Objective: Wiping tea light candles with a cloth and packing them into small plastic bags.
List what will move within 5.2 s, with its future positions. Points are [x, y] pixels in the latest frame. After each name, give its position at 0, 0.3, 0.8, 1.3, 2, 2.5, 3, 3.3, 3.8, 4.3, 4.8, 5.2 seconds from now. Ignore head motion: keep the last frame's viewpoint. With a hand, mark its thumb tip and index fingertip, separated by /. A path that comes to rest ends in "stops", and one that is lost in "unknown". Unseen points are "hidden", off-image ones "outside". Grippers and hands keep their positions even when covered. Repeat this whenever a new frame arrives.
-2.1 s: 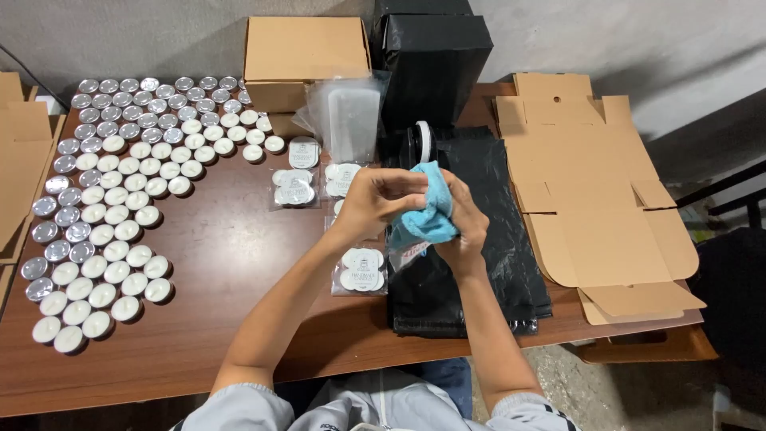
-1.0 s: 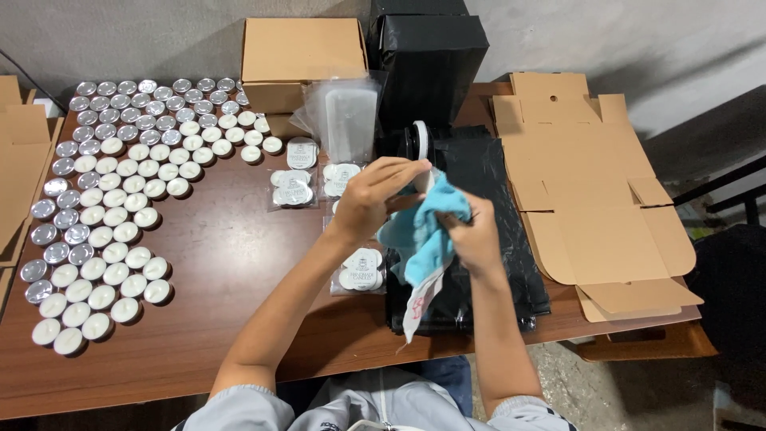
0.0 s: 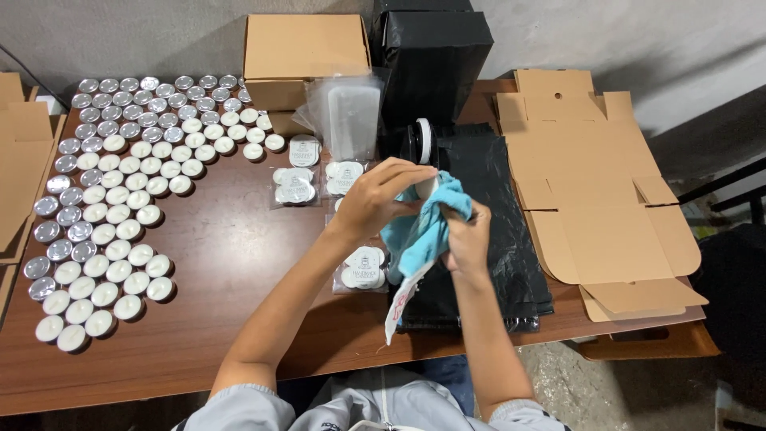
blue cloth with white printed patch: [423, 233] [433, 217] [428, 219] [429, 235] [436, 226] [434, 229] [438, 229] [440, 226] [439, 227] [433, 239] [435, 240] [434, 234]
white tea light candle: [427, 187] [426, 194] [428, 191] [430, 187] [438, 200] [435, 191] [436, 193] [440, 195] [436, 196] [433, 196] [430, 196] [423, 189]
left hand: [427, 198]/[433, 172] [429, 206]/[433, 180] [436, 202]/[432, 181] [435, 199]/[436, 173] [441, 209]/[444, 181] [437, 201]/[439, 173] [441, 207]/[441, 182] [446, 206]/[444, 184] [442, 209]/[440, 182] [437, 200]/[442, 178] [433, 206]/[434, 180] [429, 207]/[424, 173]
right hand: [435, 202]/[436, 207] [445, 206]/[431, 206] [441, 200]/[430, 172] [433, 202]/[435, 214] [462, 205]/[445, 221] [442, 207]/[436, 216] [435, 225]/[435, 229] [448, 203]/[445, 217] [441, 222]/[437, 190] [451, 207]/[440, 216] [444, 194]/[449, 203] [436, 193]/[434, 190]

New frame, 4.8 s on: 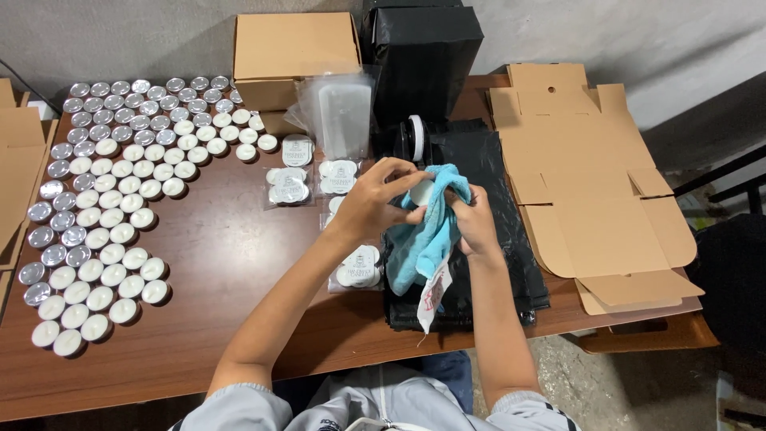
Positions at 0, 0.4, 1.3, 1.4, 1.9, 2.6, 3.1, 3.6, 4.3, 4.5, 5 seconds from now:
blue cloth with white printed patch: [430, 237] [428, 230] [423, 233] [423, 233] [423, 232] [424, 230] [424, 231] [425, 230] [421, 232] [421, 231] [438, 221]
left hand: [426, 203]/[427, 176] [422, 203]/[416, 169] [426, 200]/[428, 163] [424, 194]/[426, 165] [427, 201]/[420, 163] [426, 192]/[423, 172] [422, 192]/[426, 167] [420, 190]/[423, 158] [419, 194]/[421, 160] [425, 196]/[416, 161] [420, 195]/[418, 150]
right hand: [438, 190]/[443, 199] [429, 190]/[427, 186] [449, 201]/[432, 210] [448, 199]/[430, 208] [446, 195]/[431, 200] [451, 195]/[435, 209] [450, 197]/[435, 201] [448, 200]/[435, 201] [441, 196]/[428, 196] [442, 199]/[430, 199] [454, 186]/[446, 184]

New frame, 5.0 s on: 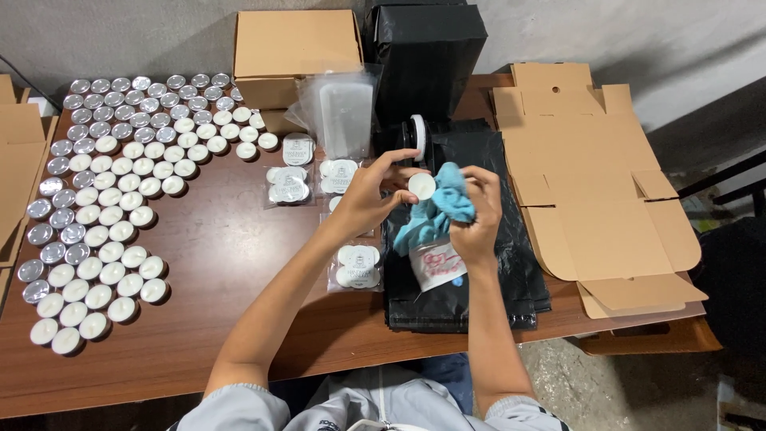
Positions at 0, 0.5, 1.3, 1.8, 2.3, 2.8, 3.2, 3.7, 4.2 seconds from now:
blue cloth with white printed patch: [438, 223] [444, 221] [445, 216] [419, 214] [468, 181] [464, 204] [453, 205] stops
white tea light candle: [421, 186] [410, 180] [387, 177] [381, 183] [363, 202] [298, 233] [297, 247] [296, 262] [292, 262]
left hand: [420, 196]/[419, 150] [410, 189]/[414, 150] [379, 169]/[396, 159] [381, 181]/[391, 170] [373, 213]/[374, 185] [307, 247]/[305, 209] [308, 261]/[305, 219] [311, 263]/[310, 241] [305, 251]/[307, 239]
right hand: [455, 186]/[447, 184] [462, 198]/[438, 186] [459, 182]/[443, 164] [417, 193]/[396, 182] [504, 179]/[507, 140] [481, 174]/[502, 154] [457, 175]/[464, 163] [369, 81]/[353, 72] [351, 89]/[355, 90]

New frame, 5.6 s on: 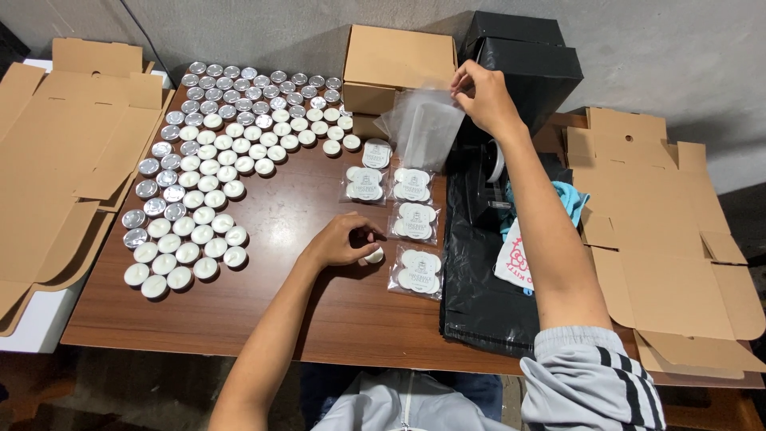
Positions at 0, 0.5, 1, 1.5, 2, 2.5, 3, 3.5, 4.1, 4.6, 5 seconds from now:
white tea light candle: [372, 253] [373, 252] [373, 252] [373, 253] [375, 255] [375, 255] [375, 255] [375, 255] [374, 258] [425, 240] [473, 231]
small clear plastic bag: [429, 127] [429, 126] [429, 125] [480, 62] [481, 182] [425, 239] [421, 240] [418, 240] [418, 224] [422, 248] [421, 231]
left hand: [379, 246]/[382, 236] [379, 246]/[382, 235] [379, 247]/[382, 236] [379, 245]/[382, 235] [384, 207]/[388, 198] [422, 213]/[421, 195] [410, 218]/[410, 207] [411, 212]/[410, 203] [376, 275]/[371, 251] [422, 252]/[422, 228] [432, 258]/[429, 239]
right hand: [453, 94]/[454, 89] [453, 100]/[445, 92] [455, 91]/[449, 78] [508, 27]/[518, 16] [479, 140]/[493, 119] [433, 225]/[443, 180] [440, 219]/[454, 191] [433, 232]/[445, 199] [430, 223]/[455, 196] [427, 246]/[428, 217] [475, 232]/[478, 215]

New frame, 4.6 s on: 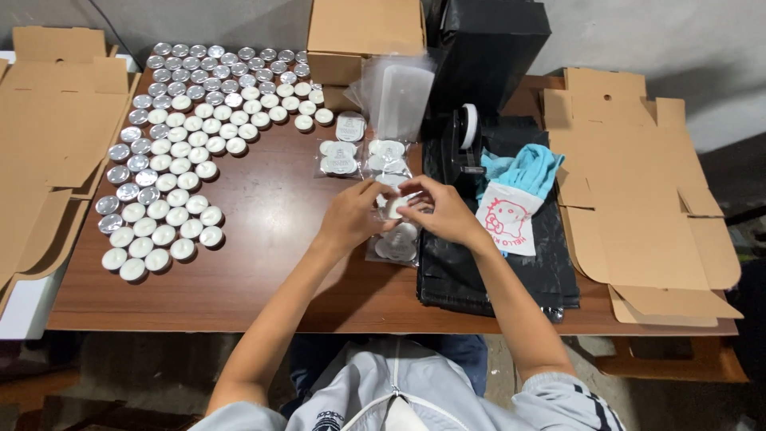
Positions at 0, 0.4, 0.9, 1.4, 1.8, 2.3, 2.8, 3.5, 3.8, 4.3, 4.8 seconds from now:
white tea light candle: [396, 208] [445, 198] [443, 208] [425, 237] [411, 232] [407, 230] [408, 231] [406, 230] [408, 224] [399, 215] [401, 218]
left hand: [394, 221]/[392, 196] [408, 228]/[404, 209] [391, 246]/[395, 230] [387, 224]/[397, 210] [393, 232]/[400, 207] [390, 238]/[400, 222] [384, 238]/[399, 228] [384, 232]/[395, 224] [384, 233]/[394, 225] [382, 240]/[390, 236] [376, 237]/[380, 231]
right hand: [397, 214]/[398, 186] [447, 198]/[450, 182] [442, 203]/[446, 191] [417, 253]/[426, 226] [405, 242]/[416, 228] [408, 243]/[415, 230] [410, 245]/[411, 226] [407, 245]/[414, 245] [404, 247]/[413, 243] [411, 219]/[419, 207] [408, 233]/[406, 217]

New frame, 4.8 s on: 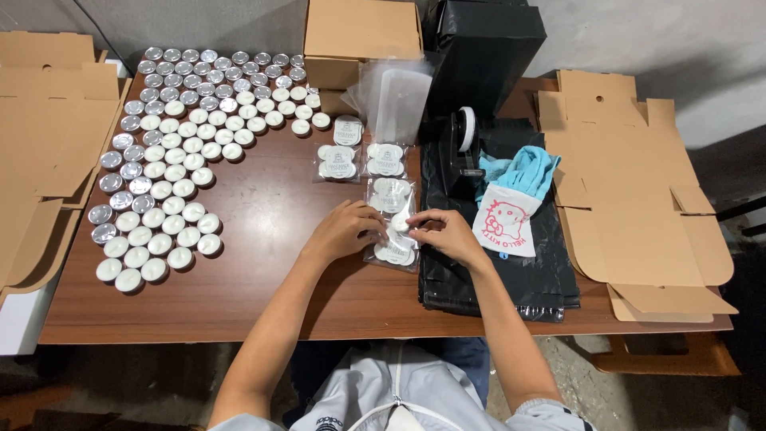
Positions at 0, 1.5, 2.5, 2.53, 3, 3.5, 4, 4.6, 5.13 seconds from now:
white tea light candle: [402, 221] hidden [369, 208] [367, 208] [337, 231] [343, 221] [343, 221] [343, 221] hidden
small clear plastic bag: [391, 224] [392, 233] [374, 234] [373, 234] [334, 251] [347, 237] stops
white tea light candle: [208, 223] [208, 223] [208, 223] [208, 223] [208, 223] [208, 223] [234, 220] [269, 216] [425, 167]
left hand: [377, 241]/[381, 236] [383, 235]/[381, 242] [366, 205]/[361, 199] [363, 207]/[359, 200] [331, 217]/[328, 204] [309, 217]/[303, 201] [237, 227]/[234, 217] [286, 220]/[273, 195] [432, 179]/[429, 153]
right hand: [410, 237]/[407, 220] [401, 237]/[393, 208] [391, 250]/[383, 246] [391, 249]/[381, 242] [364, 253]/[356, 235] [351, 246]/[347, 223] [350, 246]/[347, 215] [364, 227]/[362, 199] [549, 174]/[570, 184]

